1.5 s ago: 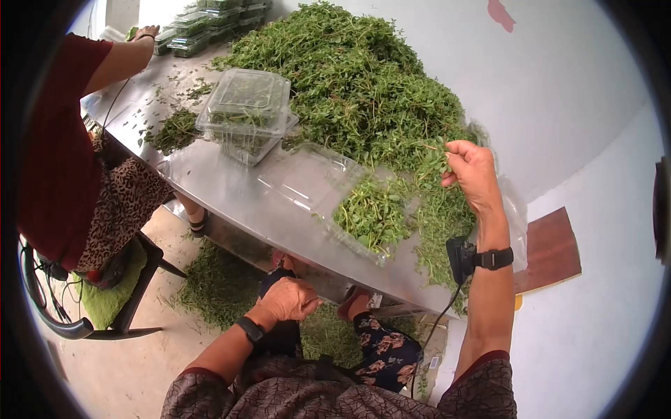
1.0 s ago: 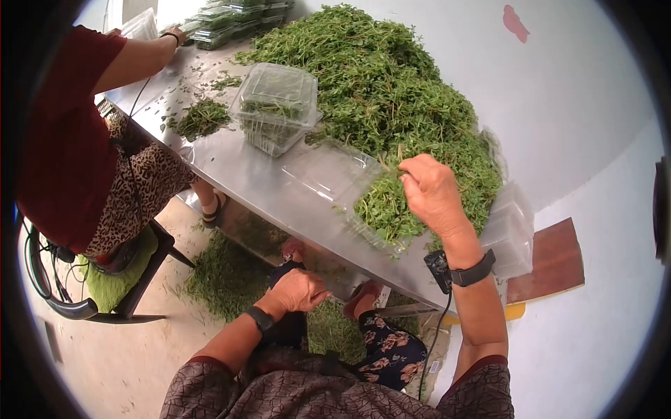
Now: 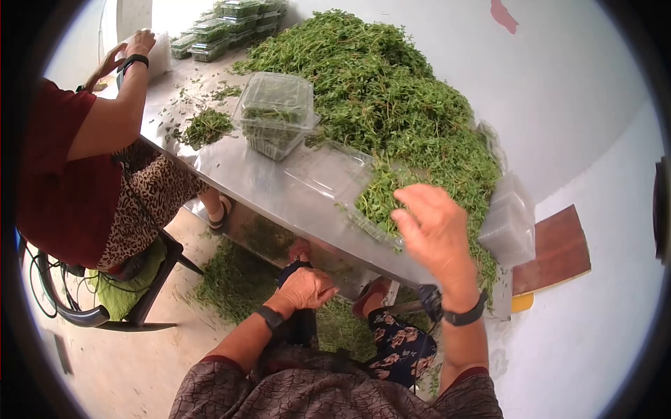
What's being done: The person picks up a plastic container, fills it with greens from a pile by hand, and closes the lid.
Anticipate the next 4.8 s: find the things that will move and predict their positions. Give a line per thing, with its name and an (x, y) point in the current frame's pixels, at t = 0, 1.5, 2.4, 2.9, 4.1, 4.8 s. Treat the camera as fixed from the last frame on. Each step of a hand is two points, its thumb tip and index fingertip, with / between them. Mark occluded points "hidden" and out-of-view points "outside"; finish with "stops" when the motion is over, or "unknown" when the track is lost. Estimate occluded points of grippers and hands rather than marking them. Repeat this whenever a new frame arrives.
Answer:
clear plastic clamshell container: (356, 191) (381, 229) (411, 225) (425, 209) (416, 202) (417, 202)
left hand: (335, 290)/(324, 289) (330, 242)/(313, 192) (378, 201)/(379, 205) (378, 198)/(379, 196) (381, 202)/(378, 205) (387, 206)/(381, 209)
right hand: (401, 211)/(402, 199) (388, 289)/(401, 264) (430, 270)/(428, 260) (437, 252)/(432, 251) (438, 235)/(433, 231) (435, 234)/(433, 227)

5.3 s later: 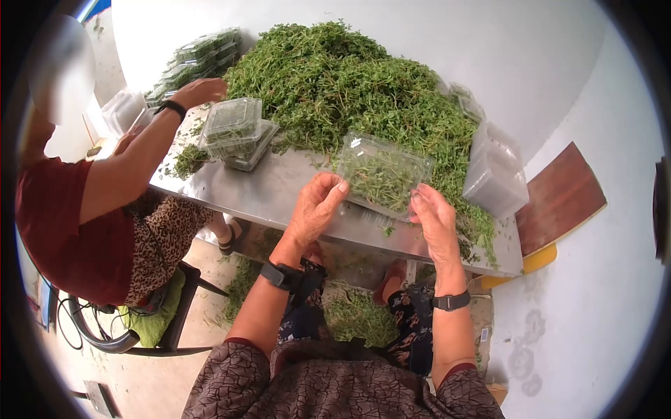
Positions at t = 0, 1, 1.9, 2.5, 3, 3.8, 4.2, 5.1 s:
clear plastic clamshell container: (382, 176) (381, 183) (365, 188) (368, 183) (366, 185) (367, 188) (369, 189) (378, 178)
left hand: (346, 186)/(343, 191) (349, 199)/(339, 172) (314, 188)/(329, 177) (316, 191)/(332, 178) (318, 190)/(332, 182) (319, 192)/(332, 186) (323, 188)/(333, 188) (327, 181)/(334, 186)
right hand: (416, 195)/(418, 184) (413, 212)/(419, 195) (437, 211)/(448, 193) (454, 175)/(452, 175) (438, 172)/(441, 172) (421, 159)/(417, 157) (416, 179)/(414, 172) (410, 209)/(400, 194)

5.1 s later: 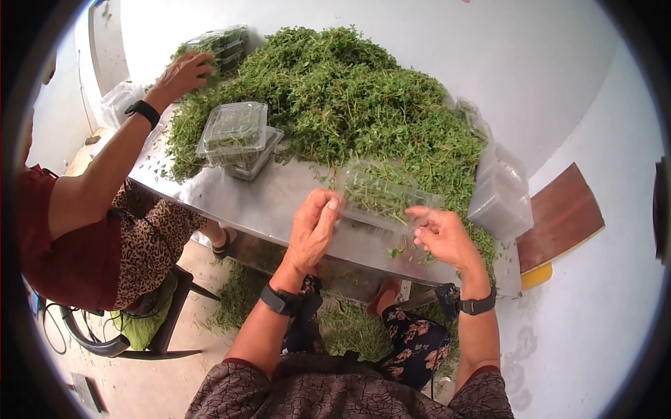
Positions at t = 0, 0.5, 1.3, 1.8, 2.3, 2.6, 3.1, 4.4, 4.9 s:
left hand: (334, 200)/(341, 204) (332, 196)/(335, 204) (338, 201)/(339, 189) (337, 203)/(342, 191) (337, 203)/(342, 191) (337, 203)/(341, 191) (338, 204)/(341, 193) (340, 203)/(346, 192) (341, 204)/(348, 193)
right hand: (417, 232)/(407, 215) (417, 223)/(414, 211) (415, 236)/(414, 224) (420, 223)/(418, 208) (421, 222)/(421, 204) (421, 227)/(414, 213) (419, 233)/(409, 224) (420, 233)/(418, 232) (420, 237)/(416, 231)

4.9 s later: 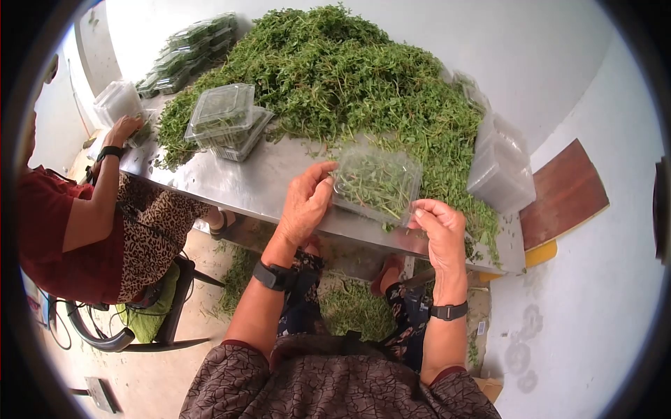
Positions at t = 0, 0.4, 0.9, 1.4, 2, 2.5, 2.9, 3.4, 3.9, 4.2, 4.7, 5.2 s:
clear plastic clamshell container: (375, 184) (376, 184) (375, 185) (375, 185) (374, 193) (375, 195) (384, 196) (382, 199) (384, 198) stops
left hand: (331, 178)/(339, 167) (331, 178)/(338, 168) (330, 178)/(338, 167) (331, 186)/(336, 166) (330, 173)/(335, 162) (331, 162)/(340, 163) (351, 158)/(348, 152) (353, 161)/(353, 154) (352, 162)/(354, 152) stops
right hand: (416, 209)/(411, 203) (415, 202)/(414, 206) (420, 194)/(415, 204) (418, 195)/(412, 200) (411, 216)/(411, 211) (404, 223)/(406, 220) (397, 229)/(398, 229) (444, 212)/(437, 205) (421, 177)/(407, 162) (418, 178)/(406, 164) (413, 175)/(394, 175) (435, 171)/(412, 164)

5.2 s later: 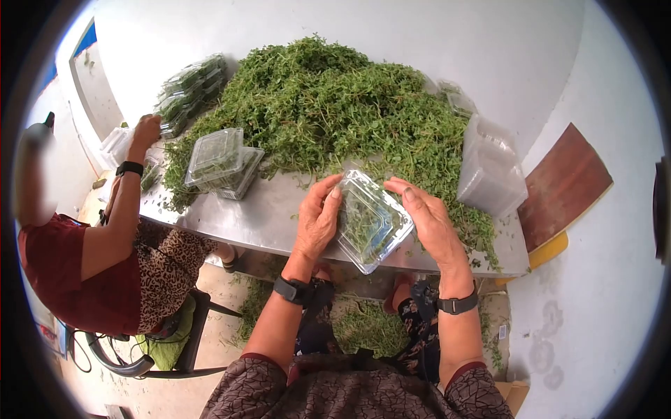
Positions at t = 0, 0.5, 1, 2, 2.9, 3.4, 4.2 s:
clear plastic clamshell container: (372, 221) (370, 221) (374, 220) (371, 220) (369, 277) (377, 309) (365, 321)
left hand: (336, 189)/(339, 177) (337, 190)/(339, 179) (338, 191)/(338, 184) (343, 195)/(336, 188) (326, 246)/(329, 242) (332, 296)/(330, 286) (317, 323)/(310, 314)
right hand: (408, 189)/(389, 185) (392, 190)/(380, 195) (420, 219)/(414, 216) (406, 220)/(404, 219) (423, 280)/(425, 275) (432, 317)/(437, 311) (421, 339)/(429, 330)

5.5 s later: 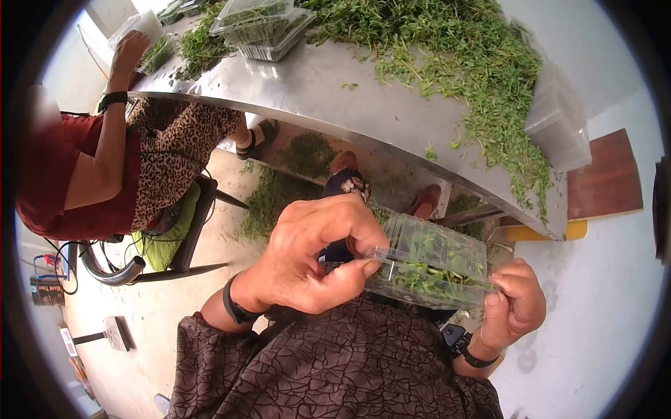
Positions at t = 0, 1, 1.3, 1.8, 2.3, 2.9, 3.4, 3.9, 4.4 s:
clear plastic clamshell container: (431, 264) (419, 259) (416, 264) (412, 278) (408, 280) (402, 285) stops
left hand: (359, 268)/(372, 249) (346, 243)/(361, 234) (340, 249)/(353, 237) (341, 258)/(356, 247) (336, 263)/(353, 251) (330, 263)/(350, 251) (334, 270)/(356, 261) (345, 267)/(365, 260) (346, 269)/(366, 260)
right hand: (483, 290)/(495, 280) (472, 281)/(480, 269) (476, 280)/(479, 268) (474, 290)/(479, 281) (467, 292)/(471, 287) (459, 300)/(462, 291) (455, 302)/(456, 294) (454, 296)/(454, 292) (448, 299)/(450, 294)

